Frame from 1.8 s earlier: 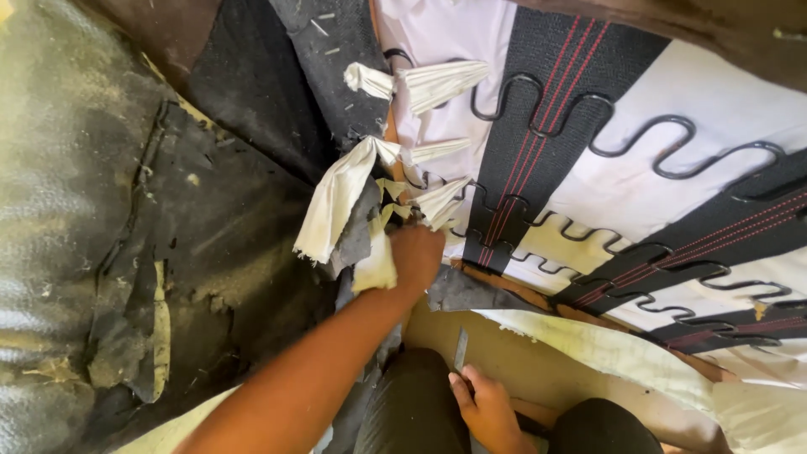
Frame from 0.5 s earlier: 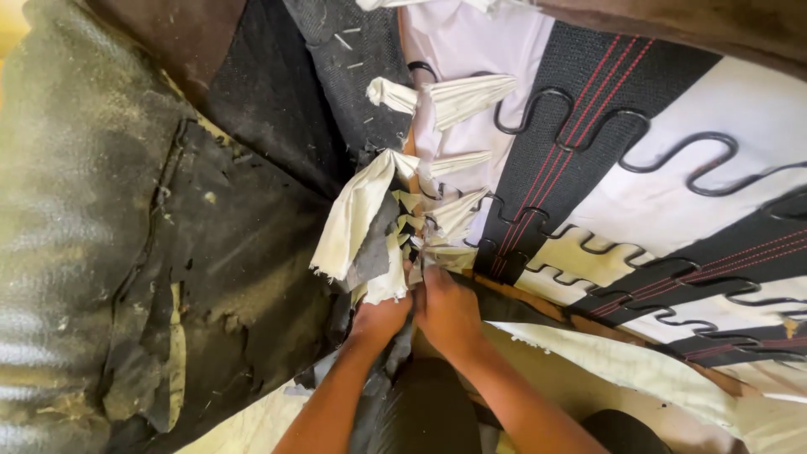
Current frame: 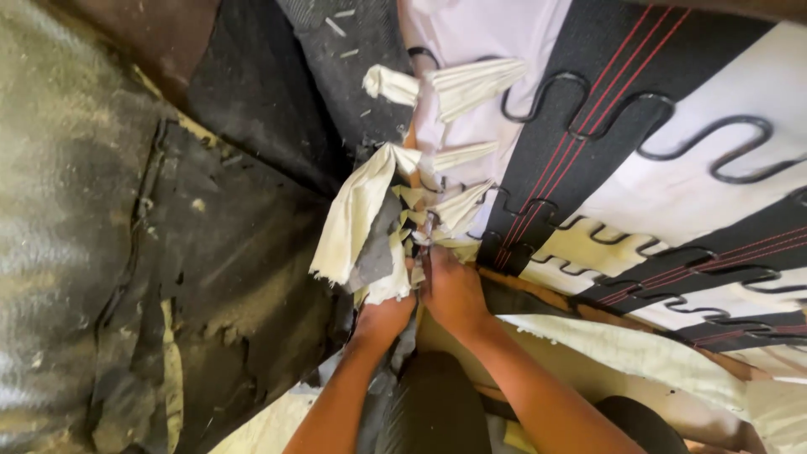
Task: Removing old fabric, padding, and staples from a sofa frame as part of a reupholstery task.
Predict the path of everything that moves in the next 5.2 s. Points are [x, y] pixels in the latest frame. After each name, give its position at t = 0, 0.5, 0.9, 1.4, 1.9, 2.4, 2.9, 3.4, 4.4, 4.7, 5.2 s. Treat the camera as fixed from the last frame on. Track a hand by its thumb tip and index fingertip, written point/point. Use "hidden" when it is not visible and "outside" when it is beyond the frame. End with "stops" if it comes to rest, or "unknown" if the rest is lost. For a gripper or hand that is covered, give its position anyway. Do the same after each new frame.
flat metal knife blade: [425, 257] [427, 256] [427, 268] [427, 281] [463, 394] [473, 385] [473, 382] [476, 396] [543, 387] [531, 392] [522, 396]
long dark grey fabric strip: [511, 300] [511, 300] [511, 300] [511, 300] [524, 308] [513, 301] [506, 309] [493, 321] [515, 330] [525, 355] [531, 343]
left hand: [405, 288]/[408, 265] [416, 286]/[413, 264] [407, 292]/[402, 269] [395, 301]/[389, 299] [469, 307]/[460, 272] [442, 272]/[433, 267] [436, 291]/[428, 265] [428, 313]/[428, 298] [453, 288]/[439, 282] [443, 304]/[444, 274] [458, 295]/[457, 275]
right hand: [430, 269]/[434, 258] [419, 278]/[432, 255] [416, 286]/[426, 263] [423, 314]/[431, 308] [463, 426]/[474, 422] [470, 414]/[478, 412] [469, 414]/[483, 418] [472, 430]/[487, 434] [533, 421]/[542, 433] [524, 435]/[530, 431] [520, 435]/[530, 440]

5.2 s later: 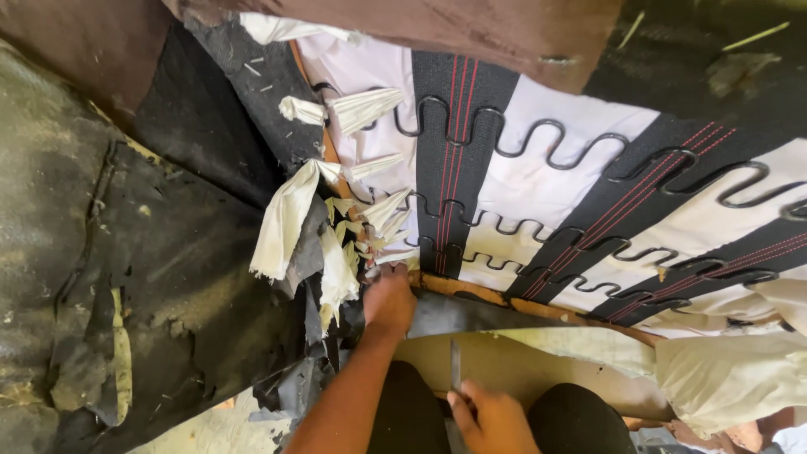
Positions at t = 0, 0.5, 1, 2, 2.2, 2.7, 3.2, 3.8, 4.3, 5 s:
flat metal knife blade: [455, 366] [398, 280] [407, 288] [414, 284] [414, 288] [417, 290] [422, 285] [419, 299] [430, 296] [420, 280]
long dark grey fabric strip: [451, 315] [417, 331] [419, 322] [416, 325] [415, 327] [423, 333] [426, 330] [420, 331] [425, 325] [421, 323]
left hand: [402, 291]/[400, 274] [383, 296]/[386, 282] [397, 256]/[383, 262] [399, 253]/[393, 247] [398, 251]/[394, 249] [398, 238]/[398, 234] [404, 238]/[401, 238] [391, 280]/[383, 272] [390, 280]/[383, 275] [391, 276]/[382, 259]
right hand: [454, 398]/[464, 403] [429, 305]/[424, 292] [442, 313]/[433, 294] [438, 305]/[438, 299] [437, 306]/[434, 295] [439, 311]/[443, 309] [452, 317]/[457, 316] [440, 313]/[441, 305] [448, 310]/[450, 305] [433, 297]/[438, 295]

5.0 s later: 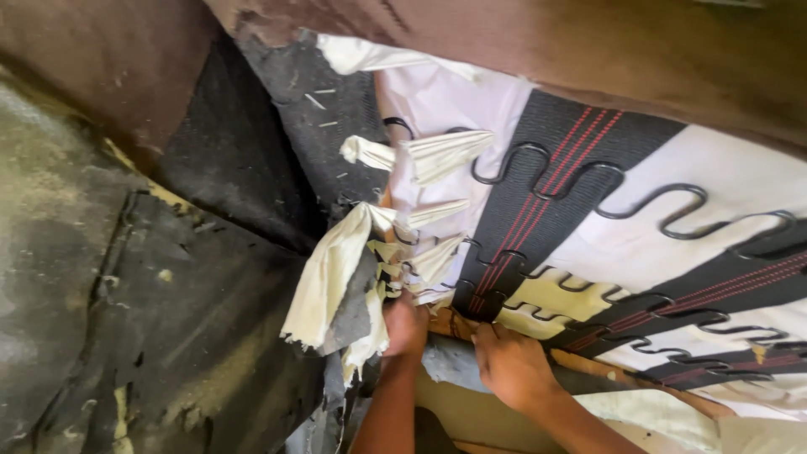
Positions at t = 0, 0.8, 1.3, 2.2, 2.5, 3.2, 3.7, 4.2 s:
long dark grey fabric strip: [451, 363] [443, 351] [443, 348] [450, 359] stops
left hand: [421, 308]/[410, 287] [425, 303]/[411, 287] [427, 301]/[411, 283] [436, 300]/[424, 284] [437, 297]/[428, 280] [439, 306]/[424, 286] [437, 289]/[433, 287] [434, 293]/[426, 292]
right hand: [480, 344]/[486, 341] [466, 334]/[463, 324] [464, 340]/[457, 318] [465, 338]/[460, 324] [469, 341]/[459, 316] [469, 340]/[456, 316] [464, 334]/[459, 319] [457, 333]/[455, 323]

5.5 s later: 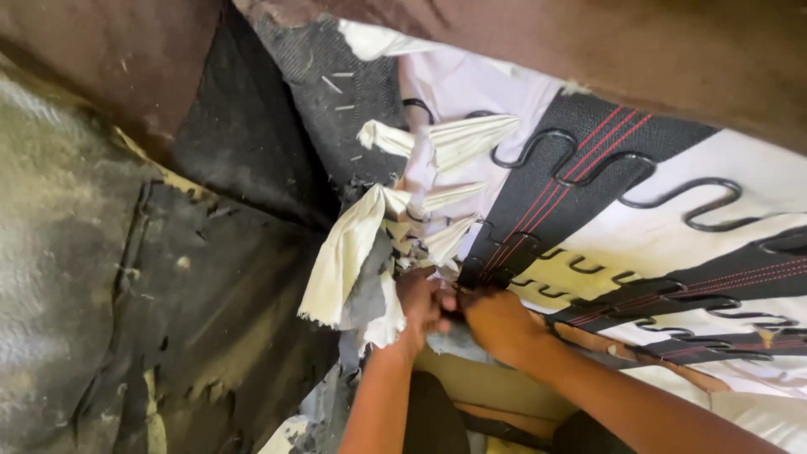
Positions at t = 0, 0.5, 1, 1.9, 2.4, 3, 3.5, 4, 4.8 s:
flat metal knife blade: [451, 289] [479, 351] [508, 418] [452, 305] [453, 308] [474, 335] [488, 380] [495, 373] [499, 349]
long dark grey fabric strip: [458, 343] [576, 373] stops
left hand: [433, 288]/[438, 276] [456, 313]/[443, 300] [445, 314]/[440, 297] [434, 302]/[433, 287] [437, 291]/[432, 288] [426, 298]/[419, 293] [438, 324]/[432, 295] [455, 298]/[451, 288] [443, 289]/[443, 291]

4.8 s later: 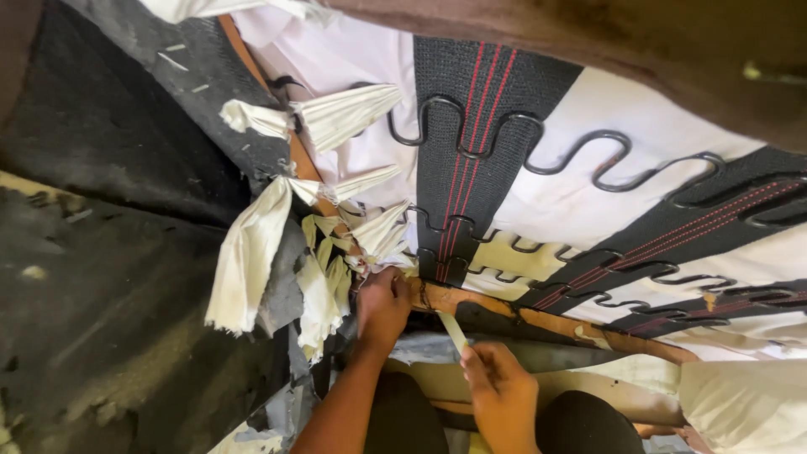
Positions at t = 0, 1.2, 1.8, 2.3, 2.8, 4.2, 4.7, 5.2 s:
flat metal knife blade: [453, 330] [413, 283] hidden hidden hidden hidden hidden hidden
right hand: [467, 351]/[467, 353] [425, 295]/[428, 295] [424, 294]/[426, 294] [425, 297]/[424, 294] [423, 296]/[428, 297] [426, 296]/[421, 291] stops

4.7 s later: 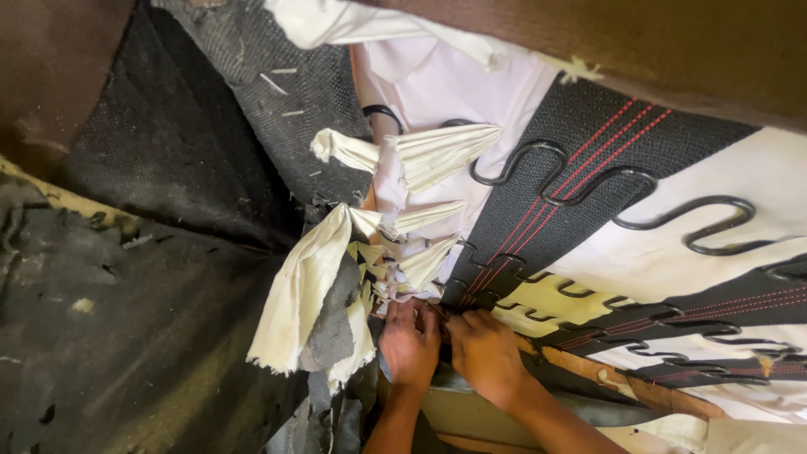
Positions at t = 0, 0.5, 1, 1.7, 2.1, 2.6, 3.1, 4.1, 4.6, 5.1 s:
flat metal knife blade: hidden hidden hidden hidden hidden hidden hidden hidden [451, 364] [478, 356]
right hand: [455, 333]/[451, 328] [454, 339]/[450, 330] [451, 345]/[447, 327] [459, 333]/[465, 335] [458, 336]/[462, 336] [452, 338]/[453, 335] [454, 343]/[454, 338] [446, 354]/[443, 340] [474, 371]/[485, 370] [486, 377]/[498, 379]

